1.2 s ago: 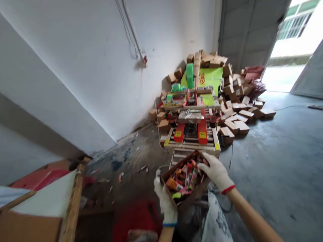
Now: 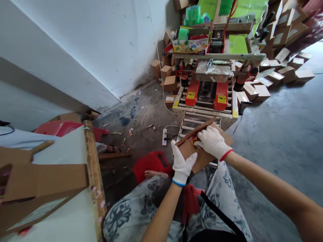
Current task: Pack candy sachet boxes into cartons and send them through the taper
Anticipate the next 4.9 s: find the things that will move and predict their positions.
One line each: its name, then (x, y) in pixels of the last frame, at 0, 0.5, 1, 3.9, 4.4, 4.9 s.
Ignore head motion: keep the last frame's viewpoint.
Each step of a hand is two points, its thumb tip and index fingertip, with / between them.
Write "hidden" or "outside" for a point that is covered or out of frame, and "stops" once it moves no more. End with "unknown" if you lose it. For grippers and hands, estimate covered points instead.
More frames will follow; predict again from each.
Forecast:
brown carton of candy sachets: (199, 148) (199, 147) (208, 150) hidden hidden hidden
brown carton of candy sachets: (38, 195) (38, 195) (38, 195) hidden (161, 174) (212, 139)
left hand: (194, 153)/(171, 142) (195, 152)/(171, 139) (197, 161)/(193, 152) unknown
right hand: (195, 141)/(200, 138) (195, 136)/(198, 128) (210, 149)/(208, 141) unknown

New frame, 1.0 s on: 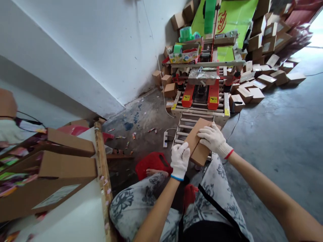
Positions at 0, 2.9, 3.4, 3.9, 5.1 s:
brown carton of candy sachets: (43, 185) hidden (158, 158) (202, 132) (196, 136)

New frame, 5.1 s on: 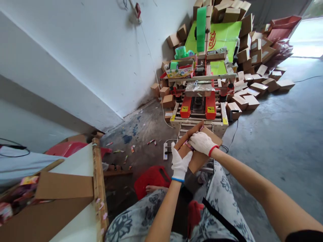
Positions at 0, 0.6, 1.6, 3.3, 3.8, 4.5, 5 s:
brown carton of candy sachets: (197, 147) (202, 155) hidden hidden hidden hidden hidden
brown carton of candy sachets: (45, 205) (45, 205) (45, 205) hidden (159, 169) (195, 149) (193, 150)
left hand: (189, 153)/(172, 144) (193, 161)/(186, 151) (136, 188)/(130, 180) unknown
right hand: (188, 143)/(192, 143) (198, 152)/(199, 146) unknown

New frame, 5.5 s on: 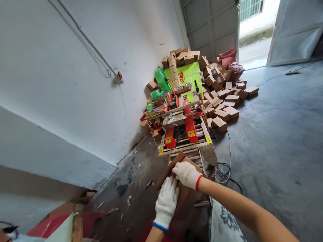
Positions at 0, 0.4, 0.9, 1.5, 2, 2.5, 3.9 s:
brown carton of candy sachets: (178, 183) (181, 187) (183, 195) (187, 192) (190, 186) (186, 191) (182, 169)
left hand: (175, 188)/(176, 178) (173, 184)/(175, 178) (174, 185)/(168, 175) (181, 194)/(175, 180) (188, 191)/(182, 178) (176, 199)/(177, 191) (180, 190)/(176, 180)
right hand: (176, 177)/(175, 174) (173, 170)/(172, 168) (179, 177)/(178, 172) (182, 180)/(182, 177) (181, 163)/(181, 153) (189, 241)/(178, 192) (188, 207)/(176, 177)

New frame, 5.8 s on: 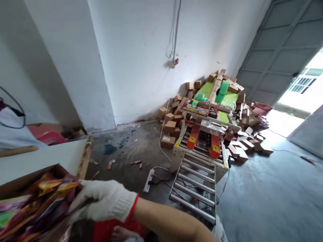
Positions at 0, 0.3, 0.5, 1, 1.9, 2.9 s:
brown carton of candy sachets: (35, 205) (96, 191) (174, 184) (206, 183) (198, 182) (205, 196)
right hand: (50, 237)/(70, 219) (144, 179)/(149, 148) (195, 166)/(196, 155) (215, 177)/(212, 167) (201, 171)/(202, 171) (215, 169)/(215, 165)

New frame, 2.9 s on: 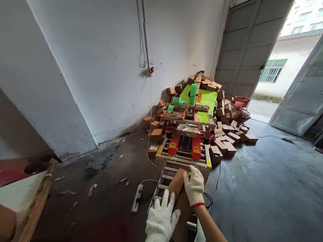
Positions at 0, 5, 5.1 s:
left hand: (171, 210)/(173, 194) (168, 201)/(160, 189) (170, 200)/(169, 187)
right hand: (187, 173)/(189, 169) (196, 186)/(191, 180) (192, 190)/(189, 186)

